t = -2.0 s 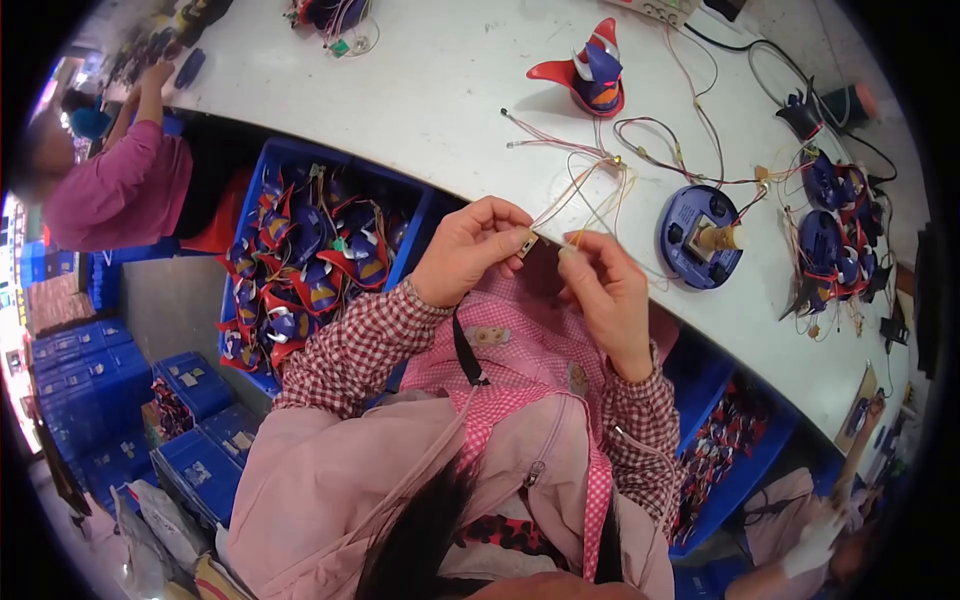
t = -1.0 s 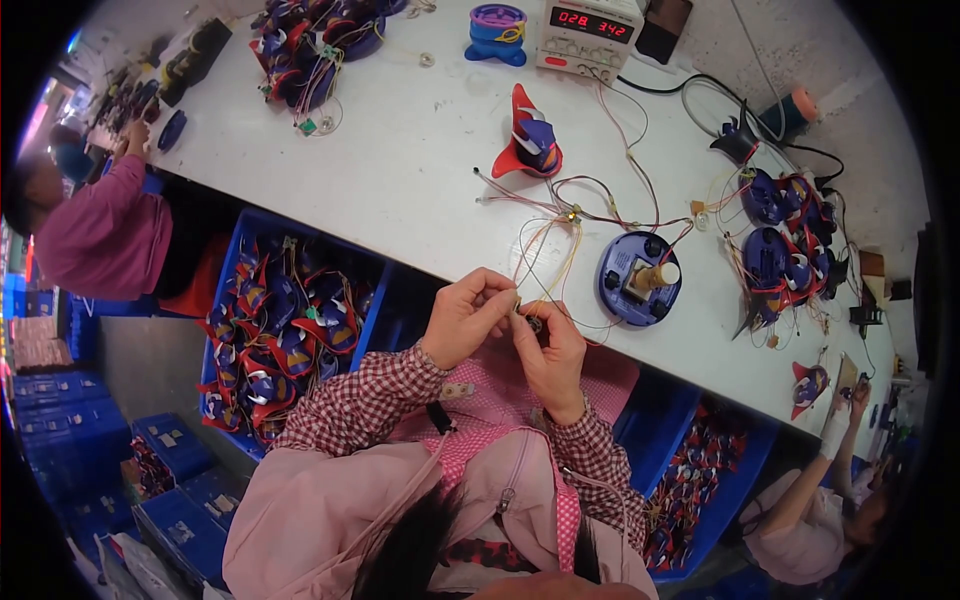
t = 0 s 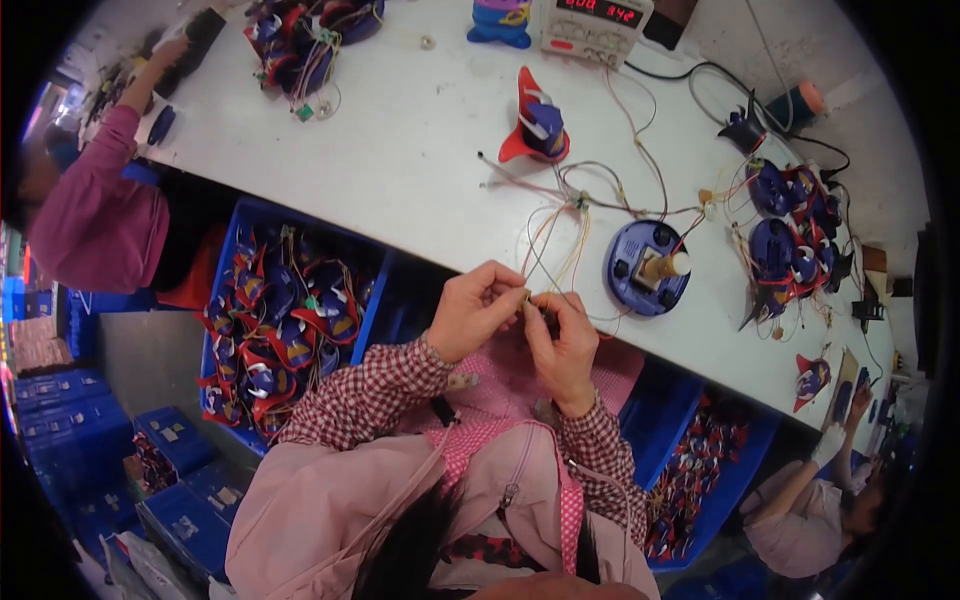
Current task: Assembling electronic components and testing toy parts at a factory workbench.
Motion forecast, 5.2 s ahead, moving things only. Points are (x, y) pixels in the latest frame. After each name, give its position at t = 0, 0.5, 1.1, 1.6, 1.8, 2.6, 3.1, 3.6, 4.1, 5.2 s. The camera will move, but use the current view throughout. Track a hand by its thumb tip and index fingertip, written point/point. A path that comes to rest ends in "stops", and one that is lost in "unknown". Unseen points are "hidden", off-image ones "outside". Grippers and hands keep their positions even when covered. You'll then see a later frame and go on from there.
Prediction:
purple horned toy head with red collar: (537, 126) (537, 126) (537, 126) (537, 126) (537, 126) (537, 126) (561, 117) (579, 178) (648, 243) (209, 130)
round purple toy base: (648, 268) (648, 268) (648, 268) (656, 262) (667, 247) (653, 268) (653, 268) (653, 268) (655, 286) (221, 141)
wire harness with small circuit boards: (578, 201) (571, 204) (552, 212) (552, 212) (552, 212) (552, 212) (552, 198) (618, 236) (669, 246) hidden
wired battery test plug with cream handle: (662, 267) (662, 267) (662, 267) (669, 256) (660, 279) (728, 273) stops
left hand: (519, 293)/(519, 284) (518, 286)/(520, 280) (604, 301)/(629, 221) (641, 304)/(655, 216) (638, 297)/(653, 216) (535, 185)/(505, 132) (570, 157)/(550, 105) (577, 203)/(580, 183) (634, 279)/(626, 232) (200, 128)/(210, 121)
right hand: (533, 310)/(541, 298) (528, 308)/(534, 296) (532, 383)/(539, 353) (643, 251)/(658, 240) (643, 261)/(655, 254) (673, 272)/(687, 255) (553, 200)/(566, 202) (628, 239)/(628, 231) (675, 253)/(686, 239) (504, 243)/(520, 219)

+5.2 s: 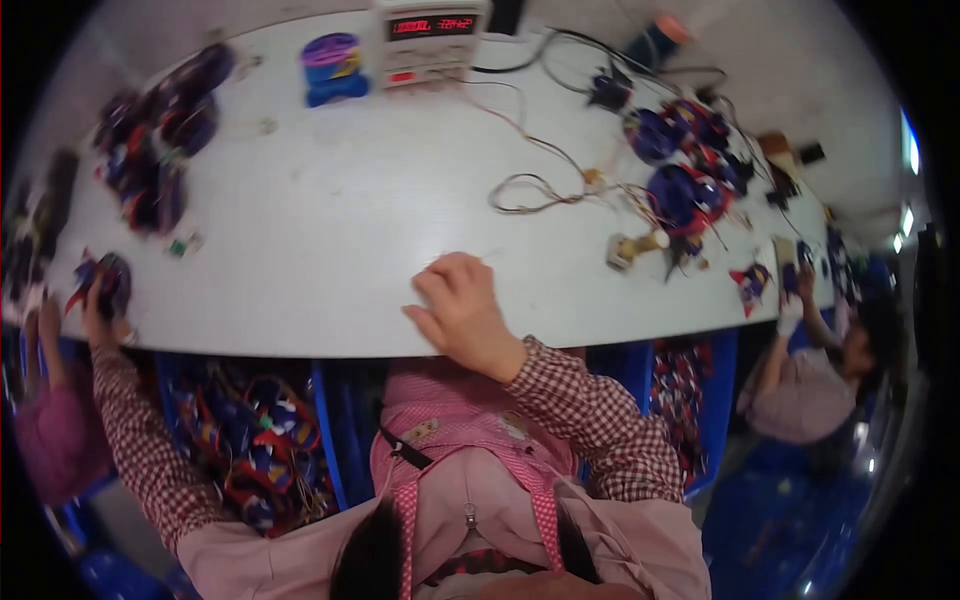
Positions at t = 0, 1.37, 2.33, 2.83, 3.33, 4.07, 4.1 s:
purple horned toy head with red collar: (102, 280) (106, 247) stops
purple horned toy head with red collar: (609, 90) (609, 90) (616, 94) (654, 18) (536, 69) (354, 203) (352, 202)
round purple toy base: (650, 133) (650, 133) (640, 143) (720, 87) (751, 152) (560, 260) (557, 259)
wire harness with small circuit boards: hidden hidden (613, 127) (653, 90) (778, 176) (428, 263) (431, 252)
left hand: (93, 282)/(100, 270) (131, 262)/(132, 259) (600, 112)/(617, 86) (630, 31)/(664, 0) unknown
right hand: (422, 307)/(429, 280) (463, 337)/(467, 312) (665, 151)/(671, 154) (740, 105)/(742, 105) (787, 144)/(781, 133) (589, 238)/(590, 232) (590, 239)/(591, 232)

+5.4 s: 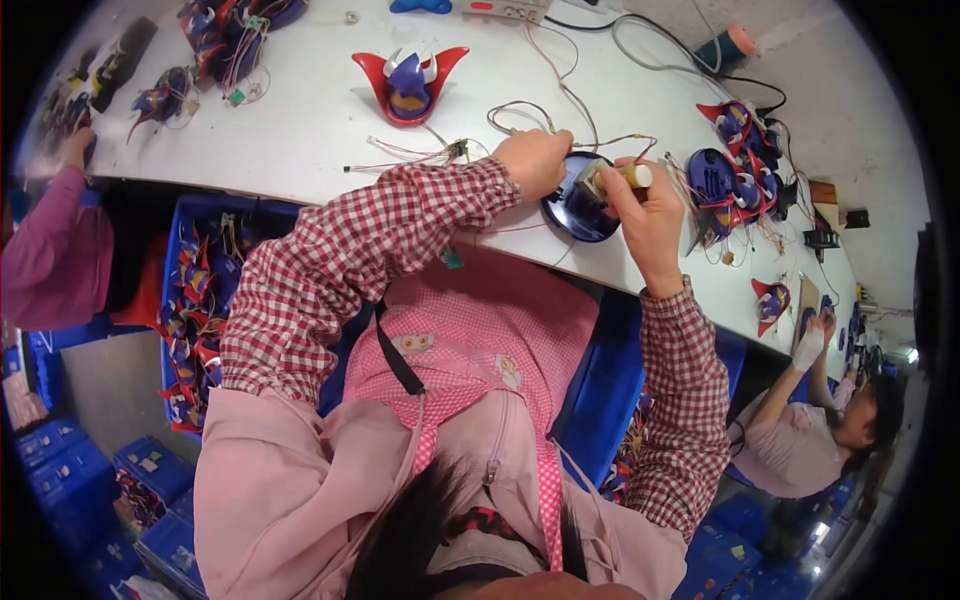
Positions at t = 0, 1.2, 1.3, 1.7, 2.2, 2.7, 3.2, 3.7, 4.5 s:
wired battery test plug with cream handle: (618, 180) (591, 196) stops
wire harness with small circuit boards: (458, 148) (460, 144) (463, 139) (459, 140) (450, 155) (459, 150) (455, 154) (442, 160) (448, 160)
left hand: (562, 164)/(559, 148) (460, 146)/(445, 134) (464, 147)/(449, 136) (462, 149)/(449, 132) (446, 276)/(440, 253) (431, 259)/(430, 248) (438, 259)/(437, 256) (440, 251)/(433, 236) (446, 159)/(442, 151)
right hand: (611, 175)/(617, 169) (562, 280)/(574, 262) (497, 325)/(506, 301) (432, 269)/(436, 250) (444, 278)/(448, 260) (458, 274)/(454, 266) (447, 281)/(455, 267) (459, 277)/(458, 270) (461, 275)/(458, 268)

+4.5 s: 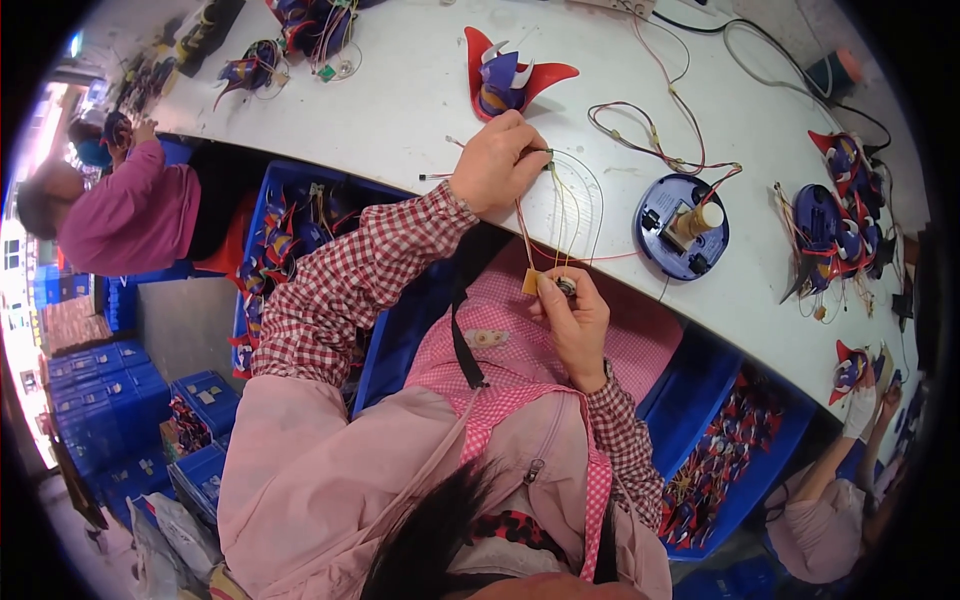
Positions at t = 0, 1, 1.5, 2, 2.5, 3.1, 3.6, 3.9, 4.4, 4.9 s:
wire harness with small circuit boards: (546, 157) (556, 154) (559, 152) (565, 150) (562, 153) (563, 156) (565, 158) (545, 154) (550, 160) (550, 160)
left hand: (543, 157)/(540, 148) (526, 273)/(523, 283) (530, 271)/(528, 283) (532, 268)/(528, 281) (533, 271)/(525, 282) (539, 270)/(531, 282) (539, 270)/(530, 283) (525, 266)/(518, 282) (509, 252)/(500, 257) (679, 271)/(688, 173)
right hand: (545, 283)/(543, 275) (560, 278)/(557, 273) (554, 280)/(552, 275) (559, 285)/(570, 287) (552, 289)/(566, 292) (549, 287)/(557, 276) (549, 282)/(557, 273) (539, 280)/(544, 270) (538, 303)/(554, 281) (687, 222)/(707, 202)

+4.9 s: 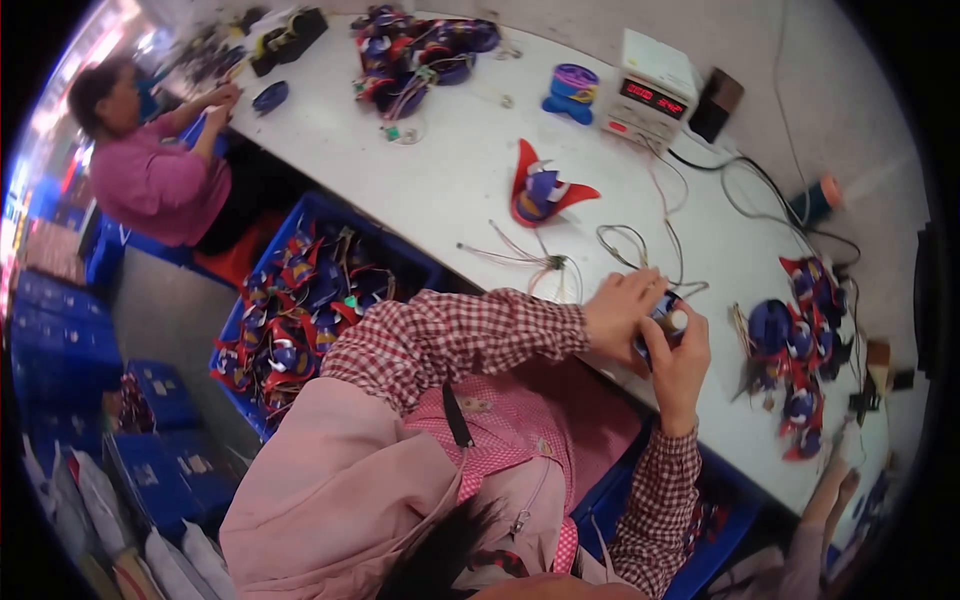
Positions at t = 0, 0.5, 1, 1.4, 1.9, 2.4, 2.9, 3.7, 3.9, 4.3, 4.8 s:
wired battery test plug with cream handle: (674, 322) (725, 335) (722, 346) stops
purple horned toy head with red collar: (542, 190) (542, 190) (540, 181) (546, 194) (651, 306) (678, 307) (496, 204) (318, 96) (323, 95) (333, 90) (333, 90)
round purple toy base: (658, 327) (660, 319) (650, 321) (650, 321) (672, 316) (663, 341) (510, 253) (333, 111) hidden hidden hidden
wire harness with small circuit boards: (555, 262) (555, 262) (555, 262) (570, 270) (628, 364) (643, 369) (506, 298) hidden hidden hidden hidden
left hand: (645, 363)/(664, 282) (644, 361)/(661, 277) (536, 211)/(505, 150) (557, 217)/(539, 172) (635, 334)/(644, 280) (661, 341)/(654, 282) (505, 250)/(496, 173) (327, 98)/(310, 96) (322, 93)/(336, 91) (292, 105)/(303, 108) (730, 319)/(757, 307)
right hand: (658, 320)/(676, 305) (723, 319)/(730, 323) (667, 314)/(688, 292) (573, 273)/(579, 269) (672, 307)/(687, 305) (692, 306)/(702, 289) (557, 172)/(559, 154) (504, 266)/(517, 236) (486, 264)/(504, 234) (486, 274)/(507, 248) (802, 371)/(803, 361)

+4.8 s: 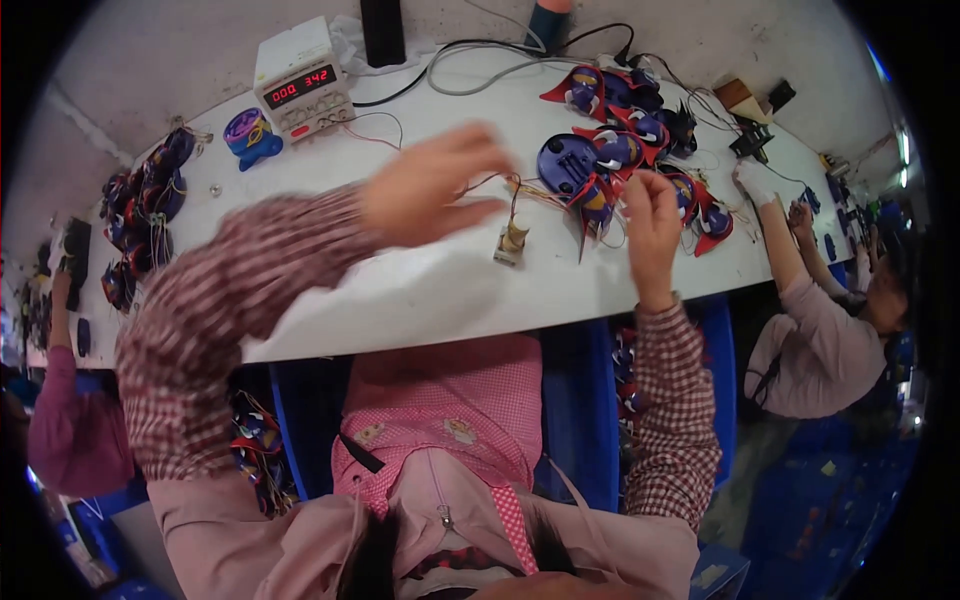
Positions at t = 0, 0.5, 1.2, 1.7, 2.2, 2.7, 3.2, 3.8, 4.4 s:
purple horned toy head with red collar: (597, 207) hidden hidden (702, 179) (390, 384) (300, 296) (300, 230) (276, 240) (270, 272)
round purple toy base: (567, 165) (582, 134) (598, 102) (555, 143) (497, 202) (428, 276) (405, 258) (383, 267) (383, 267)
wire harness with small circuit boards: hidden hidden hidden hidden (362, 506) (335, 397) (344, 343) (303, 308) (303, 308)
left hand: (483, 213)/(501, 178) (537, 208)/(532, 192) (661, 256)/(672, 214) (741, 275)/(720, 145) (424, 507)/(377, 356) (335, 332)/(270, 279) (326, 258)/(280, 222) (307, 257)/(249, 224) (304, 299)/(268, 267)
right hand: (631, 183)/(627, 172) (590, 161)/(573, 138) (628, 101)/(628, 87) unknown

